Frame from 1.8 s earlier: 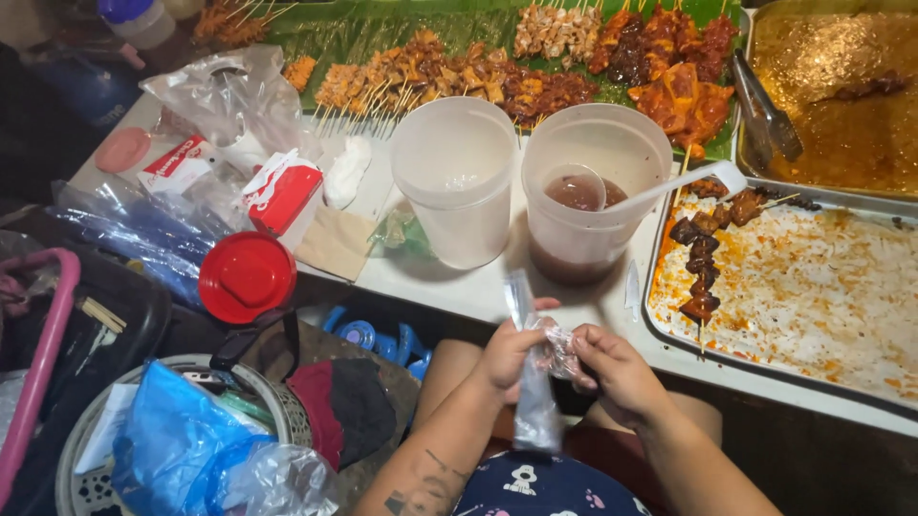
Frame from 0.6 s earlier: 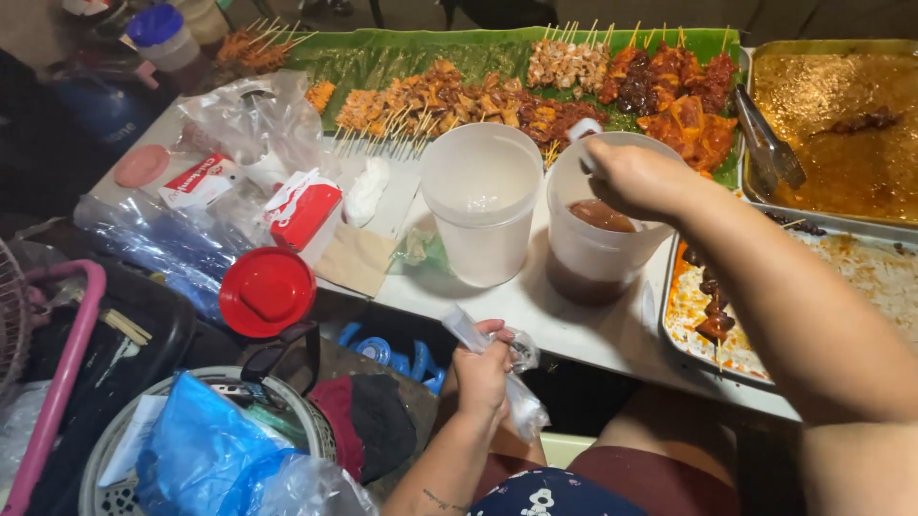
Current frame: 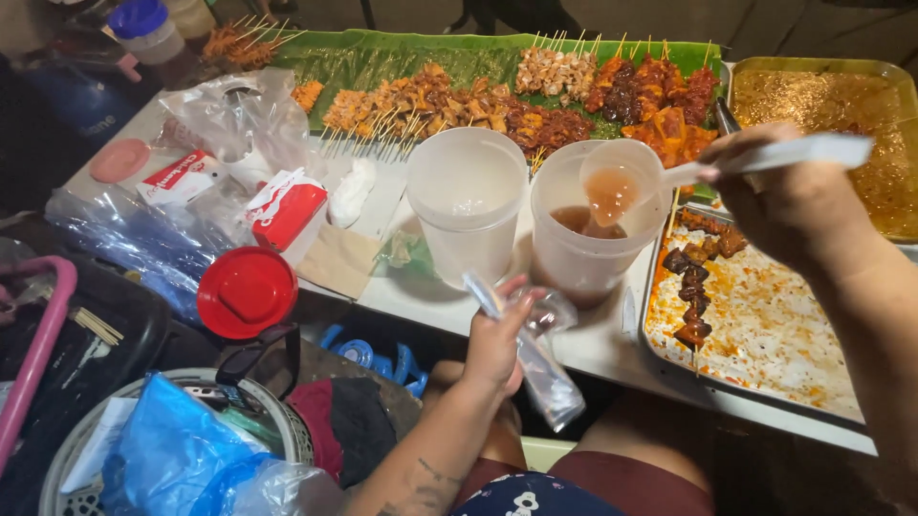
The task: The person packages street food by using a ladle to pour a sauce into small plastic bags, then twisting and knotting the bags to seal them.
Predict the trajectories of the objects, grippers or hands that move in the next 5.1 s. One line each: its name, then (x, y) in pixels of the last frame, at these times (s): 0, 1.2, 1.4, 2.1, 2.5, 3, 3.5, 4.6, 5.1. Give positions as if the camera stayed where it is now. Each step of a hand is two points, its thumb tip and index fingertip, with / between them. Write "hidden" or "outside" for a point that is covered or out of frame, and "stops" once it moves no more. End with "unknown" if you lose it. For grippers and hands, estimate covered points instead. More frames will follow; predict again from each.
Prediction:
white plastic ladle: (703, 171) (723, 171) (675, 198) stops
bundle of narrow clear plastic bags: (525, 351) (538, 311) (541, 338) (594, 328) (516, 337) (540, 358) (527, 362) (562, 358) (528, 370)
small clear plastic sauce bag: (549, 312) (564, 273) (569, 308) (612, 344) (569, 341) (595, 326) (583, 382) (591, 364) (572, 354)
left hand: (529, 298)/(525, 280) (536, 252)/(534, 222) (544, 282)/(547, 254) (592, 349)/(607, 333) (540, 334)/(550, 329) (568, 336)/(571, 332) (548, 369)/(570, 358) (557, 364)/(573, 350) (569, 357)/(571, 355)
right hand: (705, 172)/(719, 152) (747, 143)/(761, 134) (643, 266)/(650, 264) (587, 358)/(601, 305) (585, 349)/(586, 353) (608, 341)/(598, 340) (580, 374)/(568, 374) (579, 363)/(582, 348) (569, 366)/(566, 343)

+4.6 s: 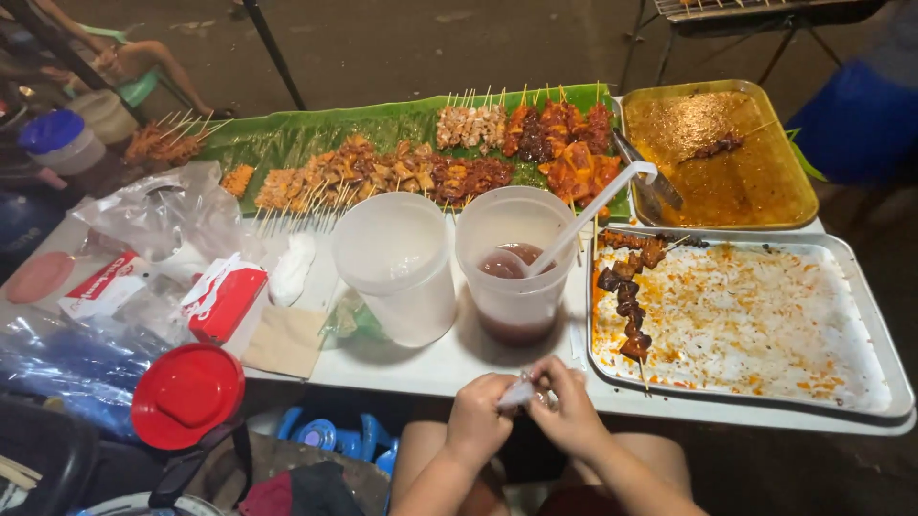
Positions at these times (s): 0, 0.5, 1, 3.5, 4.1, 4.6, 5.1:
white plastic ladle: (577, 225) (577, 225) (577, 225) (577, 225) (577, 225) (551, 254) (481, 231)
bundle of narrow clear plastic bags: (514, 396) (477, 416) (419, 433) (450, 378) (451, 389) (422, 414) (422, 418)
small clear plastic sauce bag: (542, 396) (522, 389) (444, 429) hidden hidden hidden hidden
small clear plastic sauce bag: hidden hidden hidden (498, 384) (481, 395) (467, 405) (471, 425)
left hand: (511, 402)/(522, 385) (514, 394)/(516, 392) (420, 374)/(416, 378) (491, 397)/(477, 370) (477, 410)/(484, 383) (449, 410)/(446, 385) (448, 422)/(450, 403)
right hand: (531, 397)/(531, 381) (526, 400)/(519, 378) (439, 438)/(444, 437) unknown

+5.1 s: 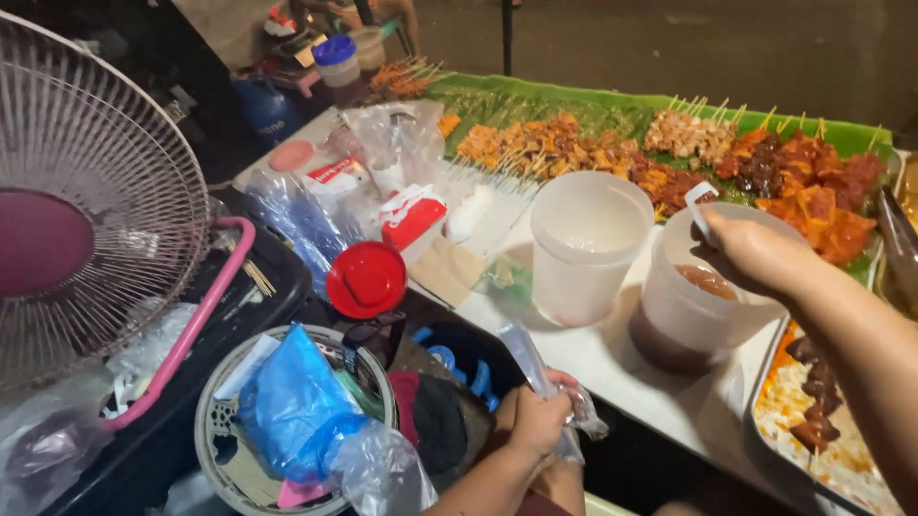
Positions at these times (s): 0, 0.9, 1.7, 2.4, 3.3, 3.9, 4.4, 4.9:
white plastic ladle: (706, 232) (723, 243) outside outside (809, 277) stops
bundle of narrow clear plastic bags: (542, 387) (567, 366) (632, 293) (642, 285) (642, 353) (621, 371) (586, 359) (648, 420)
small clear plastic sauce bag: (587, 416) (615, 397) (690, 305) (697, 290) (664, 386) (651, 409) (651, 416) (658, 459)
left hand: (565, 402)/(574, 386) (611, 372)/(605, 364) (654, 267)/(661, 252) (661, 254)/(670, 243) (668, 387)/(673, 356) (620, 408)/(622, 394) (621, 394)/(624, 381) (653, 458)/(643, 440)
right hand: (694, 248)/(707, 245) (709, 267)/(742, 251) (916, 202)/outside outside (686, 386)/(687, 386) (659, 424)/(660, 421) (677, 457)/(670, 465) (653, 461)/(644, 472)

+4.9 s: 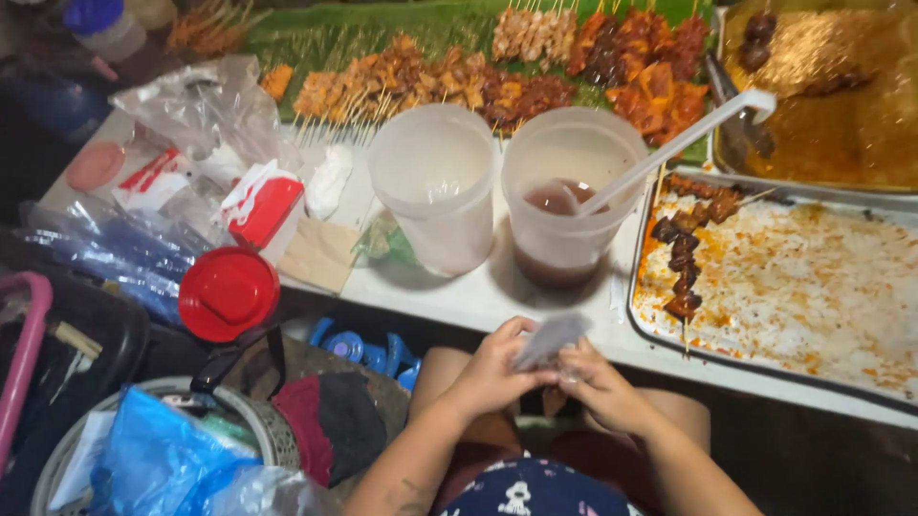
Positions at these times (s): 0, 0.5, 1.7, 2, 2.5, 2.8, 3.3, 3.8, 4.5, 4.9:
bundle of narrow clear plastic bags: (545, 344) (545, 378) (519, 329) (511, 333) (546, 349) (553, 366) (559, 373) (475, 341) (386, 339) (419, 349)
small clear plastic sauce bag: (562, 376) (556, 356) (550, 336) (543, 331) (558, 364) (564, 377) (537, 378) (512, 379) (457, 224) (448, 187)
left hand: (556, 378)/(545, 365) (531, 362)/(527, 359) (543, 331)/(549, 336) (539, 333)/(539, 339) (544, 357)/(539, 362) (556, 373)/(549, 351) (525, 381)/(541, 357) (493, 334)/(494, 337) (409, 319)/(426, 328) (437, 331)/(447, 345)
right hand: (559, 379)/(556, 390) (548, 380)/(539, 357) (562, 336)/(560, 332) (558, 344)/(552, 346) (562, 344)/(582, 333) (568, 360)/(574, 334) (556, 367)/(544, 354) (507, 375)/(498, 374) (483, 231)/(465, 231) (448, 189)/(459, 199)

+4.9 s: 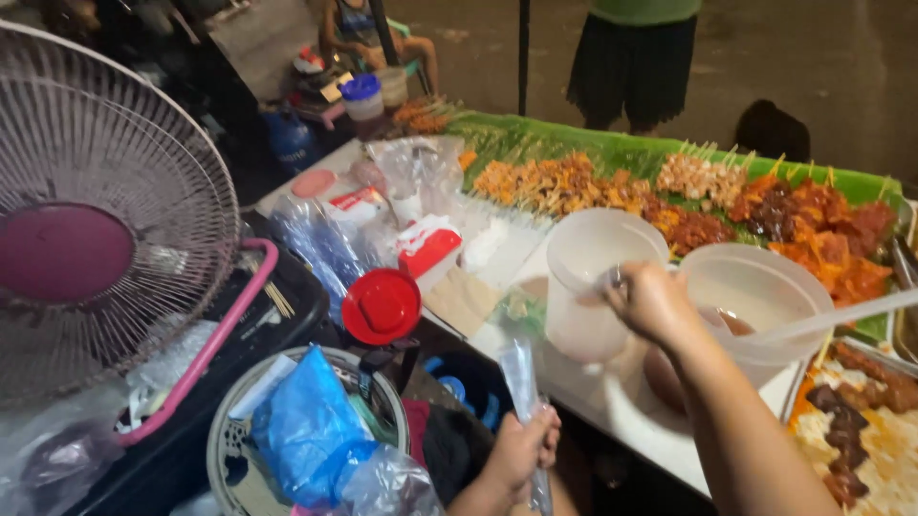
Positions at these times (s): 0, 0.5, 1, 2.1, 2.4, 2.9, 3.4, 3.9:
bundle of narrow clear plastic bags: (528, 419) (601, 425) (605, 459) (625, 434) (626, 441) (606, 443) (608, 443) (615, 446)
small clear plastic sauce bag: hidden hidden (701, 423) (668, 484) (671, 485) (685, 432) (653, 478) (651, 472)
left hand: (551, 408)/(555, 425) (628, 446)/(619, 464) (636, 465)/(639, 483) (659, 483)/(656, 463) (659, 491)/(658, 479) (650, 461)/(643, 447) (644, 457)/(640, 421) (652, 457)/(661, 442)
right hand: (605, 285)/(611, 296) (632, 426)/(620, 418) (743, 417)/(726, 421) (682, 499)/(696, 503) (682, 501)/(697, 506) (645, 485)/(664, 470) (669, 483)/(656, 497) (643, 480)/(639, 452)

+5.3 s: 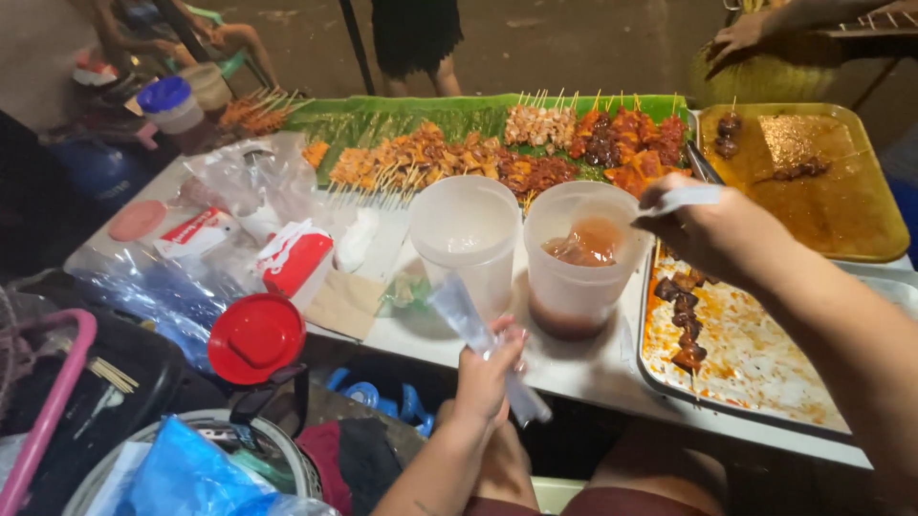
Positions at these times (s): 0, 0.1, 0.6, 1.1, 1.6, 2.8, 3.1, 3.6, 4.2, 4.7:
white plastic ladle: (645, 214) (661, 201) (694, 168) (705, 174) (653, 219) (653, 253) stops
bundle of narrow clear plastic bags: (488, 348) (494, 335) (520, 274) (528, 265) (523, 308) (539, 375) (503, 395) (570, 444) (579, 484) (571, 474)
small clear plastic sauce bag: (514, 351) (538, 334) (568, 265) (576, 252) (568, 308) (575, 402) (575, 423) (591, 467) (592, 438) (573, 443)
left hand: (520, 339)/(511, 320) (526, 318)/(520, 303) (527, 246)/(533, 225) (534, 231)/(543, 213) (535, 283)/(544, 266) (558, 405)/(559, 395) (547, 390)/(541, 386) (583, 469)/(584, 460) (568, 455)/(561, 451) (572, 494)/(552, 462)
right hand: (640, 229)/(647, 210) (655, 218)/(666, 195) (707, 152)/(746, 135) (722, 176)/(768, 149) (672, 234)/(694, 200) (596, 411)/(592, 410) (602, 448)/(596, 452) (590, 470)/(587, 470) (589, 461)/(575, 429) (580, 468)/(602, 447)

